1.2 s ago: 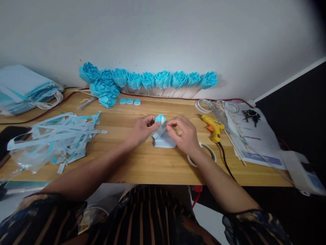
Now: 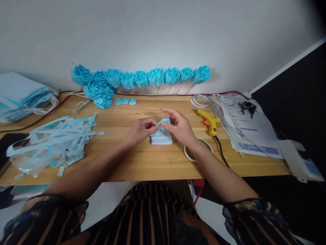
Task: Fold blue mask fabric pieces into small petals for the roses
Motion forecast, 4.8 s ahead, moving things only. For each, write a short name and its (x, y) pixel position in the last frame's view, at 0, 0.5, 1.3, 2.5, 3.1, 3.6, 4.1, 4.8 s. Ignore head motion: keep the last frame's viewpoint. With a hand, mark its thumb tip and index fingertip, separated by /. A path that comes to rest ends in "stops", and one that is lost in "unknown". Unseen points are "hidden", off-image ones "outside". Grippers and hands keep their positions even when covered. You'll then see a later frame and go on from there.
small folded blue fabric petal: (165, 122) (153, 107) (146, 103) (137, 100) stops
blue and white mask fabric piece: (156, 131) (156, 131) (156, 131) (151, 133) (147, 121) (152, 108) (152, 115) (156, 115)
left hand: (163, 127)/(158, 130) (153, 113)/(147, 116) (142, 103)/(143, 101) (141, 131)/(142, 133) (149, 118)/(154, 118) (152, 114)/(155, 106) (154, 119)/(155, 115) (154, 116)/(155, 112)
right hand: (162, 123)/(162, 111) (180, 106)/(177, 102) (180, 105)/(176, 103) (160, 130)/(156, 129) (157, 123)/(153, 124) (163, 117)/(160, 110) (162, 120)/(161, 120) (163, 117)/(164, 106)

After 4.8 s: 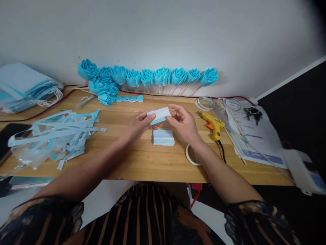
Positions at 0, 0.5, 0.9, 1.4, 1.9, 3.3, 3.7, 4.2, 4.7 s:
blue and white mask fabric piece: (159, 115) (161, 121) (161, 121) (161, 122) (153, 115) (157, 116) (159, 121) (160, 117) (157, 117)
left hand: (157, 115)/(158, 112) (160, 124)/(158, 111) (160, 119)/(160, 113) (162, 127)/(159, 130) (155, 115)/(157, 118) (162, 123)/(158, 125) (159, 126)/(157, 128) (158, 117)/(154, 122) (158, 119)/(155, 126)
right hand: (166, 118)/(167, 107) (161, 125)/(162, 107) (164, 121)/(162, 111) (165, 119)/(162, 122) (168, 122)/(165, 113) (166, 120)/(165, 109) (163, 123)/(162, 107) (161, 126)/(157, 114) (162, 124)/(159, 111)

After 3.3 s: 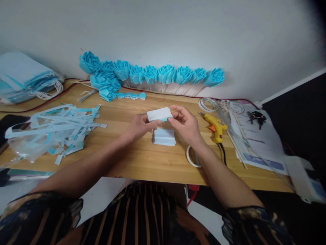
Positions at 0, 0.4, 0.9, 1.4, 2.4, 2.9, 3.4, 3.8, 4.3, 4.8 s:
blue and white mask fabric piece: (159, 115) (161, 120) (162, 116) (160, 115) (159, 112) (161, 114) (161, 116) (162, 115) (165, 116) (165, 125)
left hand: (164, 122)/(159, 124) (160, 125)/(159, 127) (160, 116)/(156, 121) (160, 117)/(157, 125) (160, 117)/(156, 124) (163, 120)/(156, 129) (162, 119)/(156, 128) (162, 120)/(158, 125) (164, 121)/(159, 127) (164, 126)/(159, 133)
right hand: (168, 119)/(168, 108) (165, 123)/(165, 106) (163, 125)/(159, 113) (164, 123)/(161, 109) (166, 122)/(160, 122) (165, 121)/(167, 120) (165, 123)/(161, 114) (164, 122)/(161, 116) (163, 123)/(163, 119) (166, 120)/(166, 119)

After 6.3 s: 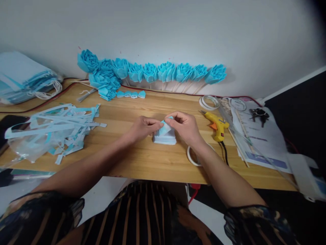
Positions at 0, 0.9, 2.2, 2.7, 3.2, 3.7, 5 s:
blue and white mask fabric piece: (165, 126) (162, 125) (163, 122) (165, 119) (165, 119) (167, 127) (163, 118)
left hand: (165, 126)/(159, 132) (163, 118)/(158, 128) (164, 119)/(156, 129) (161, 115)/(158, 124) (164, 120)/(160, 126) (166, 127)/(161, 132) (166, 124)/(159, 128)
right hand: (164, 120)/(164, 120) (169, 120)/(162, 121) (162, 123)/(167, 128) (166, 119)/(171, 126) (166, 119)/(171, 126) (168, 115)/(169, 121) (164, 121)/(167, 126)

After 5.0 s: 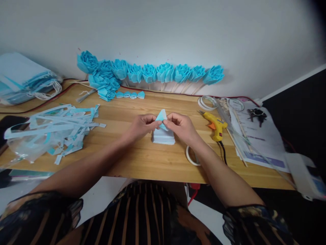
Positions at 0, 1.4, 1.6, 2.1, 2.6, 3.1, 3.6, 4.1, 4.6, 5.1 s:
blue and white mask fabric piece: (161, 118) (158, 115) (159, 115) (161, 117) (160, 118) (164, 125) (162, 125) (162, 125) (161, 124) (159, 120)
left hand: (165, 124)/(158, 128) (163, 119)/(155, 124) (163, 120)/(156, 124) (164, 122)/(157, 126) (163, 122)/(157, 126) (164, 130)/(158, 133) (166, 127)/(158, 130) (166, 125)/(159, 128) (165, 123)/(158, 126) (161, 118)/(156, 122)
right hand: (163, 122)/(166, 126) (162, 122)/(163, 121) (162, 121)/(164, 120) (162, 122)/(161, 110) (165, 119)/(160, 112) (161, 124)/(162, 123) (166, 121)/(159, 120) (168, 120)/(157, 121) (168, 119)/(158, 115) (169, 118)/(165, 110)

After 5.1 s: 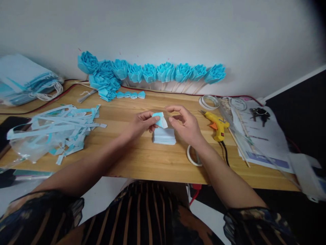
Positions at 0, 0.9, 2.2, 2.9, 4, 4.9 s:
right hand: (170, 118)/(165, 110) (169, 119)/(164, 111) (164, 122)/(165, 112) (164, 121)/(162, 120) (165, 120)/(166, 123) (200, 123)/(196, 122)

